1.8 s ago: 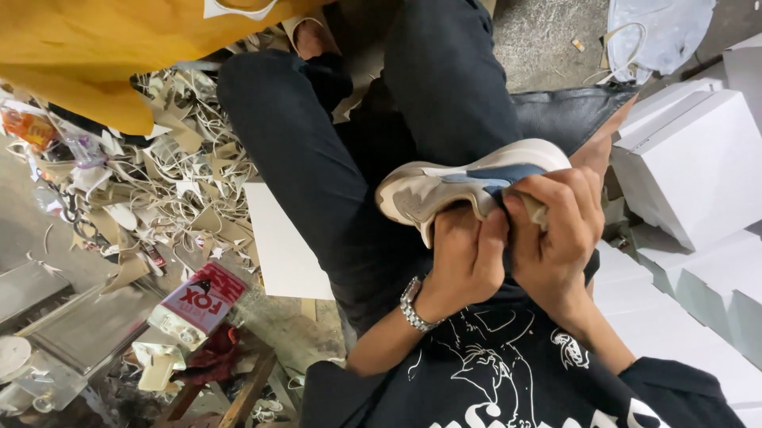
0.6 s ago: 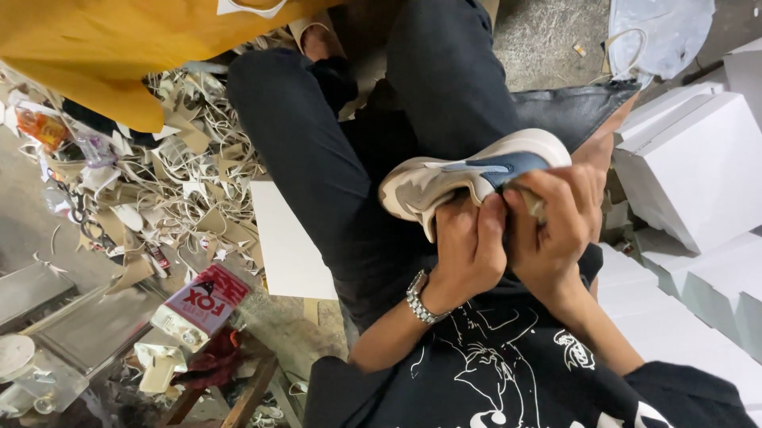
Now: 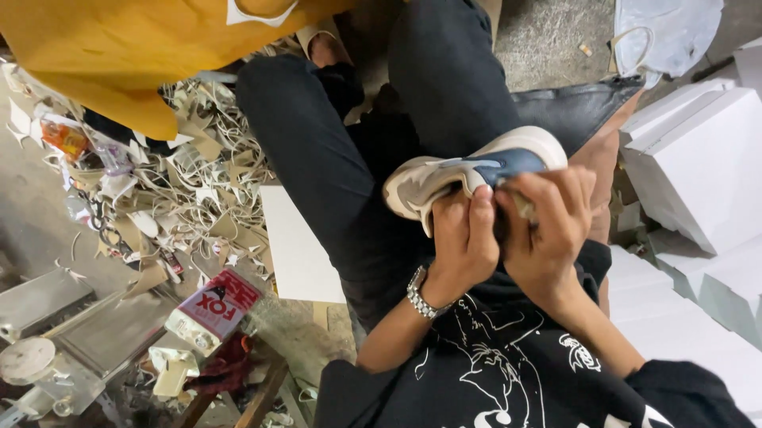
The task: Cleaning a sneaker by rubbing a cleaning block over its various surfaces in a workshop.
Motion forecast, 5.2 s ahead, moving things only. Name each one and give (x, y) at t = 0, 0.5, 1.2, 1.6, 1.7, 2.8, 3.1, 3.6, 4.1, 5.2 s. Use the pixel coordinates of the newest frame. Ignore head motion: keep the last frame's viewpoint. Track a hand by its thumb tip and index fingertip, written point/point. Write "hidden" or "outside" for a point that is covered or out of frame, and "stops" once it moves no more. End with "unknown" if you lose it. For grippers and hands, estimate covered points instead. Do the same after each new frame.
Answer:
white, beige and blue sneaker: (470, 176) (474, 173) (469, 175) (469, 178) (473, 185) (465, 205) (456, 202) (462, 208) (469, 215) (399, 238)
tan rubber cleaning block: (522, 204) (526, 208) (521, 210) (519, 209) (523, 228) (561, 199) (536, 205) (615, 178) (562, 248) (432, 262)
left hand: (496, 193)/(505, 200) (493, 197)/(502, 205) (492, 198)/(497, 196) (485, 207)/(496, 219) (480, 210)/(492, 228) (483, 266)/(474, 277) (458, 261)/(474, 256) (479, 268)/(480, 278) (509, 276)/(499, 285) (412, 320)/(361, 308)
right hand: (498, 178)/(504, 177) (501, 182)/(508, 179) (500, 192)/(508, 186) (495, 200)/(506, 192) (503, 213)/(509, 206) (530, 201)/(528, 205) (499, 209)/(510, 199) (597, 178)/(602, 168) (522, 234)/(528, 233) (426, 263)/(417, 264)

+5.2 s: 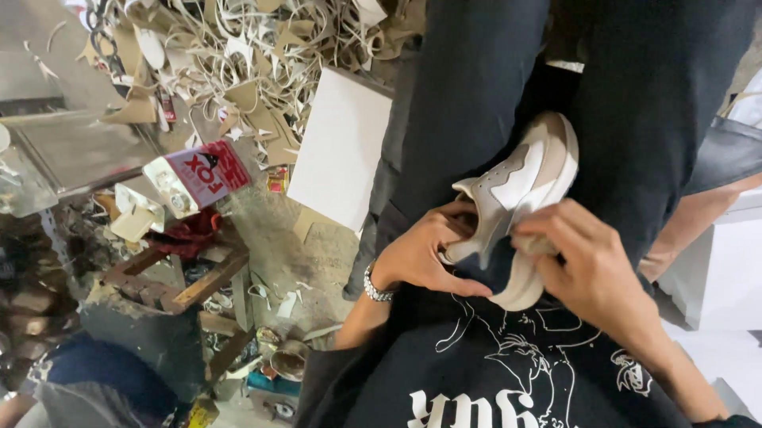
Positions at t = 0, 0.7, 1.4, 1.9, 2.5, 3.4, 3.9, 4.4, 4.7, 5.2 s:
white, beige and blue sneaker: (518, 204) (510, 205) (509, 206) (519, 200) (525, 205) (530, 180) (530, 185) (532, 181) (540, 190) (574, 153)
tan rubber cleaning block: (533, 244) (515, 254) (569, 198) (468, 294) (568, 208) (509, 219) (526, 230) (511, 218) (637, 247) (540, 231)
left hand: (491, 293)/(437, 257) (467, 287)/(458, 263) (471, 292)/(442, 268) (482, 303)/(482, 273) (494, 232)/(503, 183) (488, 197)/(523, 196) (488, 195)/(491, 214) (490, 195)/(514, 197) (488, 209)/(520, 214) (510, 186)/(505, 215)
right hand: (524, 241)/(515, 238) (519, 237)/(505, 235) (552, 191)/(549, 186) (477, 275)/(466, 276) (560, 209)/(557, 201) (526, 210)/(510, 212) (535, 218)/(518, 214) (535, 204)/(513, 208) (609, 244)/(620, 234) (539, 222)/(538, 218)

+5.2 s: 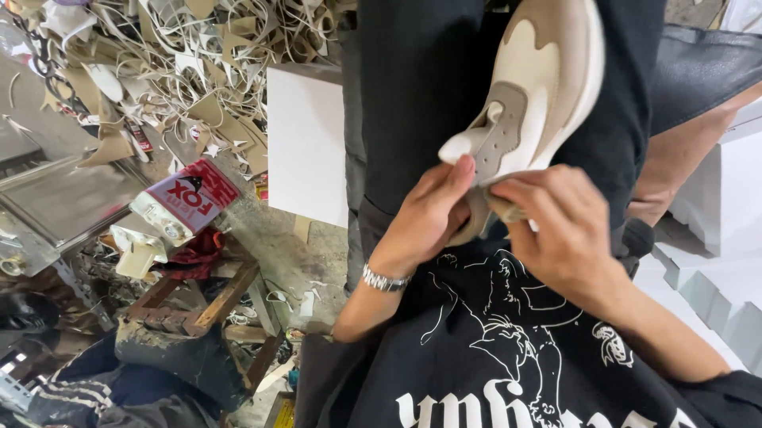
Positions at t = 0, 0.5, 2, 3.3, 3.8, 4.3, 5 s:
white, beige and blue sneaker: (530, 113) (510, 123) (532, 101) (551, 110) (581, 116) (596, 111) (569, 130)
tan rubber cleaning block: (507, 207) (656, 173) (625, 165) (668, 95) (650, 137) (600, 183) (489, 271)
left hand: (467, 164)/(470, 195) (465, 208)/(468, 165) (504, 186)/(498, 150) (515, 199)/(513, 178) (536, 218)/(530, 220) (538, 222)/(536, 227) (500, 202)/(501, 169)
right hand: (505, 198)/(503, 194) (637, 173)/(652, 158) (609, 162)/(625, 151) (642, 87)/(660, 89) (619, 126)/(622, 130) (613, 158)/(628, 153) (513, 260)/(495, 257)

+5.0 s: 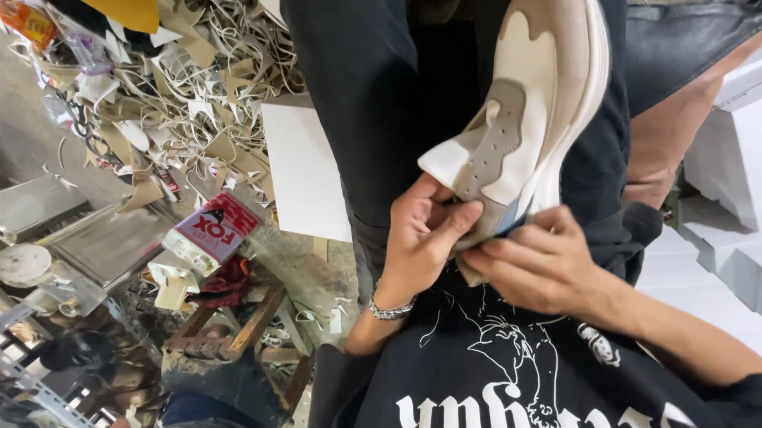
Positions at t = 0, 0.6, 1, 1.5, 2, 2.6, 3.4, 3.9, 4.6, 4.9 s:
white, beige and blue sneaker: (530, 125) (471, 130) (457, 118) (459, 118) (475, 134) (489, 119) (426, 139) (425, 143) (425, 131) (469, 161)
tan rubber cleaning block: (472, 271) (535, 210) (483, 160) (480, 164) (539, 67) (576, 87) (476, 150) (462, 178) (473, 137) (579, 89)
left hand: (474, 203)/(471, 170) (473, 198)/(432, 147) (469, 183)/(434, 144) (471, 184)/(436, 143) (479, 221)/(449, 158) (460, 138)/(475, 119) (420, 190)/(444, 161) (411, 174)/(445, 148) (412, 172)/(438, 144) (426, 193)/(451, 159)
right hand: (492, 259)/(476, 257) (527, 191)/(522, 187) (487, 143)/(476, 138) (506, 146)/(480, 142) (533, 76)/(533, 59) (568, 90)/(571, 79) (466, 145)/(466, 133) (461, 161)/(455, 152) (478, 129)/(469, 119) (558, 92)/(567, 80)

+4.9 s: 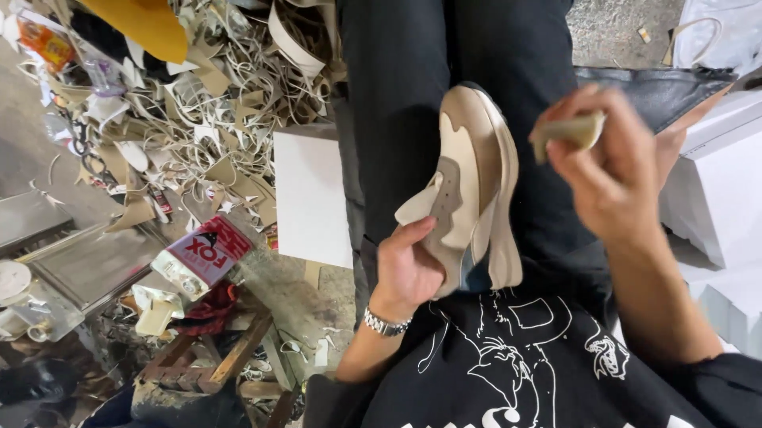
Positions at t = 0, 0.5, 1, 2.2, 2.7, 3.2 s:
tan rubber cleaning block: (568, 132) (500, 128) (491, 110) (489, 154) (496, 104) (500, 170)
left hand: (433, 217)/(455, 188) (461, 190)/(455, 177) (462, 187)/(455, 177) (464, 189)/(455, 177) (458, 193)/(462, 174) (455, 192)/(459, 169)
right hand: (551, 134)/(558, 124) (488, 116)/(495, 113) (485, 105)/(490, 105) (484, 147)/(481, 144) (505, 108)/(500, 108) (511, 150)/(503, 161)

